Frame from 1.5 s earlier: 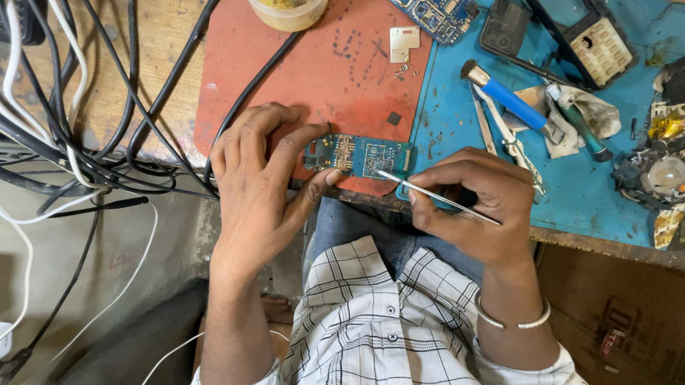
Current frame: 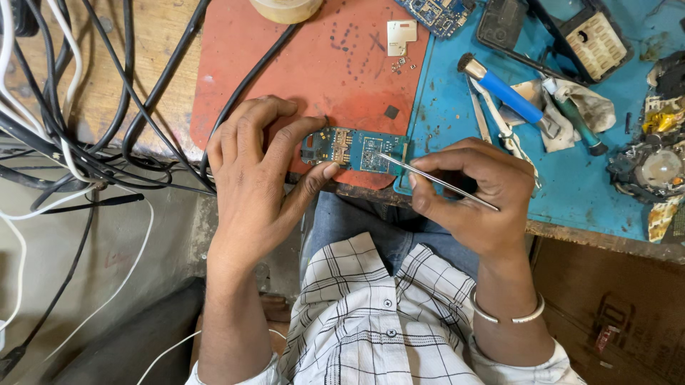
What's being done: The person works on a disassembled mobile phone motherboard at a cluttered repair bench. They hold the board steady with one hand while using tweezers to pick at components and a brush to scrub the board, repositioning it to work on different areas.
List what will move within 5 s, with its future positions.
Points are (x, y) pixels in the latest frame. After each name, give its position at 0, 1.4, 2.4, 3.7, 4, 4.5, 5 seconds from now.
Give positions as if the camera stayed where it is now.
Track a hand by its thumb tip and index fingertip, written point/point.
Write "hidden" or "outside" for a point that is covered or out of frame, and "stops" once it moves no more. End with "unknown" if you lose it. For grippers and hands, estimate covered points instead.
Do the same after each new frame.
teal phone motherboard: (355, 150) (338, 138) (326, 128) (323, 124) (327, 130) (330, 137) (326, 137)
curved-tip metal tweezers: (441, 182) (419, 172) (422, 156) (399, 131) (397, 145) (405, 150) (395, 152)
left hand: (337, 171)/(317, 122) (321, 156)/(301, 111) (335, 187)/(282, 127) (324, 164)/(298, 122) (328, 171)/(303, 129) (330, 178)/(303, 136) (325, 177)/(301, 135)
right hand: (408, 188)/(418, 168) (390, 168)/(406, 153) (391, 149)/(408, 128) (362, 131)/(377, 120) (364, 140)/(380, 125) (368, 147)/(381, 136) (363, 146)/(378, 135)

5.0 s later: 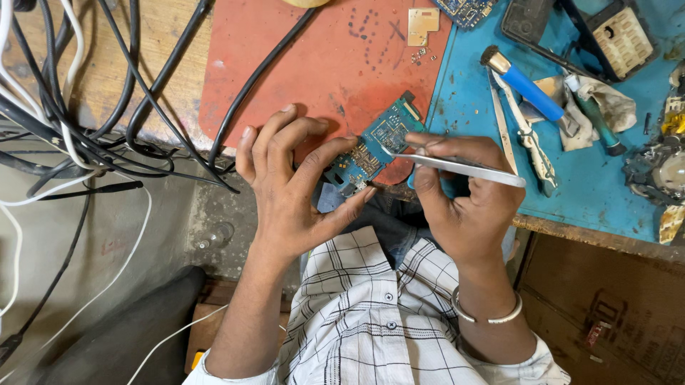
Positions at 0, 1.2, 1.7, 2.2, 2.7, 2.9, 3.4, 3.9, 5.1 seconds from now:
teal phone motherboard: (377, 147) (375, 143) (373, 143) (378, 141) (375, 139) (374, 139) (368, 142) (367, 141) (324, 131)
curved-tip metal tweezers: (456, 168) (464, 159) (451, 164) (469, 159) (457, 156) (452, 157) (450, 163) (444, 160) (541, 186)
left hand: (372, 188)/(351, 145) (373, 185)/(351, 141) (371, 184)/(349, 140) (375, 182)/(353, 138) (373, 180)/(351, 136) (371, 180)/(351, 136) (363, 181)/(344, 138) (361, 182)/(342, 139) (295, 153)/(279, 151)
right hand: (420, 159)/(439, 149) (422, 156)/(440, 146) (418, 156)/(435, 149) (428, 152)/(444, 140) (417, 152)/(436, 142) (414, 152)/(432, 144) (412, 155)/(429, 145) (405, 155)/(425, 146) (501, 170)/(529, 166)

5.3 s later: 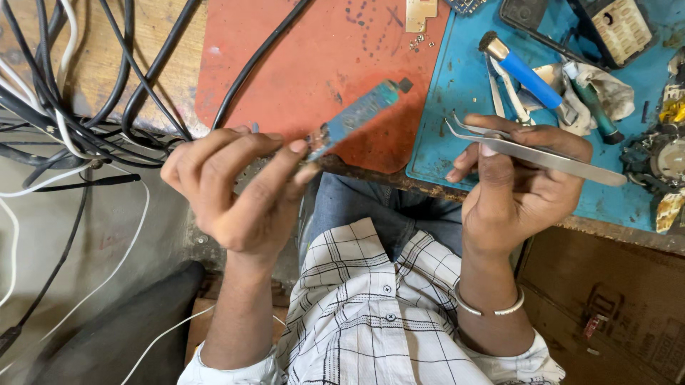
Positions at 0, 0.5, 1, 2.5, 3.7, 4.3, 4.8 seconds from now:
teal phone motherboard: (348, 121) (394, 145) (426, 133) (384, 99) (404, 318) outside outside
curved-tip metal tweezers: (537, 156) (592, 155) (651, 146) (614, 135) outside outside outside
left hand: (326, 158)/(303, 141) (390, 178)/(376, 130) (440, 149)/(436, 102) (391, 104)/(374, 15) outside outside outside
right hand: (494, 148)/(522, 142) (534, 141)/(578, 130) (606, 146)/(642, 126) (544, 136)/(599, 108) outside outside outside

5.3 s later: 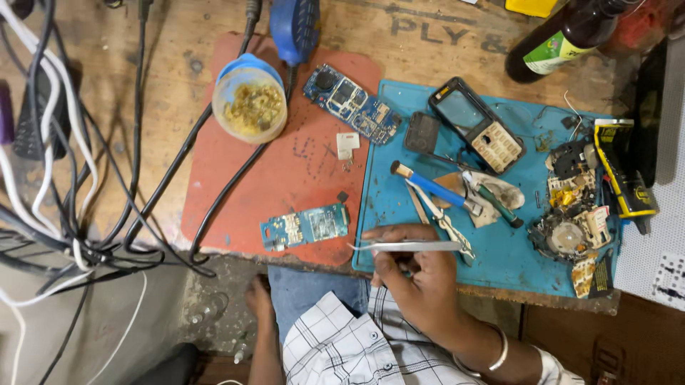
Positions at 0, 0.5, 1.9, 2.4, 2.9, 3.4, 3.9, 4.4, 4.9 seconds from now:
teal phone motherboard: (305, 227) (305, 227) (279, 175) (281, 187) (280, 183) (286, 169) (284, 166) (284, 173) (274, 169)
curved-tip metal tweezers: (407, 246) (391, 253) (370, 184) (345, 201) (349, 186) (350, 179) (351, 173) (346, 178) (360, 184)
left hand: (261, 264)/(267, 276) (258, 196)/(261, 212) (261, 193)/(231, 146) (261, 210)/(235, 172) (259, 210)/(234, 174) (276, 183)/(251, 142) (274, 182)/(251, 139) (277, 187)/(253, 145) (261, 185)/(242, 141)
right hand: (385, 261)/(397, 244) (370, 258)/(372, 235) (333, 181)/(346, 164) (318, 205)/(326, 184) (322, 201)/(332, 181) (327, 180)/(337, 161) (322, 178)/(329, 158) (321, 179)/(331, 161) (323, 187)/(338, 168)

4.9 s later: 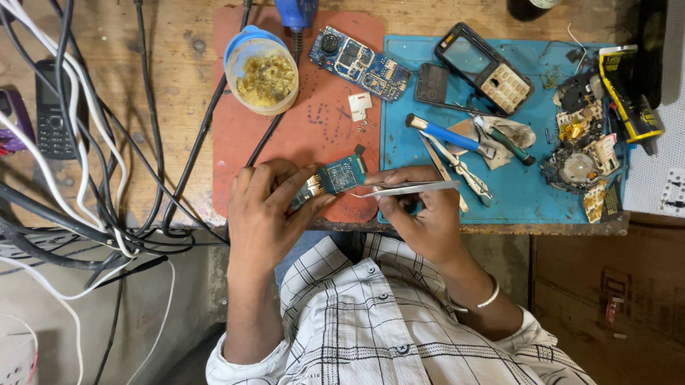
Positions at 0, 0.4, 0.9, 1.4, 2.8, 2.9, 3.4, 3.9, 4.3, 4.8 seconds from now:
curved-tip metal tweezers: (409, 189) (392, 191) (376, 192) (384, 185) (400, 192) (458, 191) (520, 139) stops
straight metal tweezers: (443, 171) (443, 171) (443, 171) (443, 171) (443, 171) (443, 171) (443, 171) (442, 171) (435, 177) (432, 181)
right hand: (379, 194)/(391, 179) (372, 198)/(376, 182) (364, 203)/(371, 185) (365, 191)/(376, 176) (372, 196)/(382, 180) (417, 194)/(421, 173) (529, 155)/(538, 138) (442, 182)/(454, 174) (449, 192)/(456, 187) (442, 151)/(454, 137)

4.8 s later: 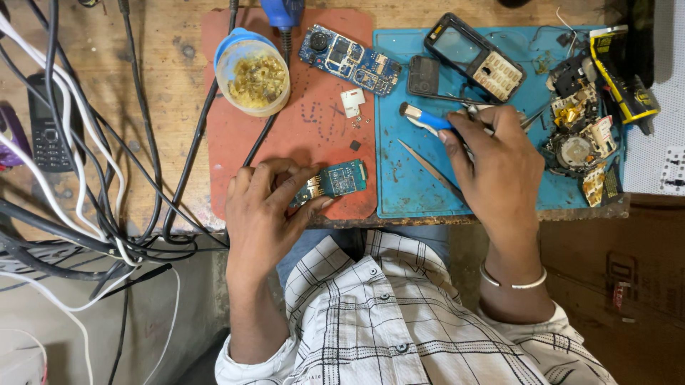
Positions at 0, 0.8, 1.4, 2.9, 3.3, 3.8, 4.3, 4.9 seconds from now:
blue-handled brush: (442, 124) (379, 212) (374, 222) (381, 214) (382, 212) (383, 208) (386, 208) (432, 190)
left hand: (328, 203)/(312, 169) (328, 194)/(314, 161) (325, 195)/(310, 163) (327, 194)/(315, 162) stops
right hand: (443, 137)/(454, 122) (365, 212)/(373, 194) (357, 219)/(363, 198) (360, 210)/(365, 193) (360, 214)/(364, 195) (363, 213)/(368, 190) (368, 211)/(375, 192) (402, 196)/(410, 177)

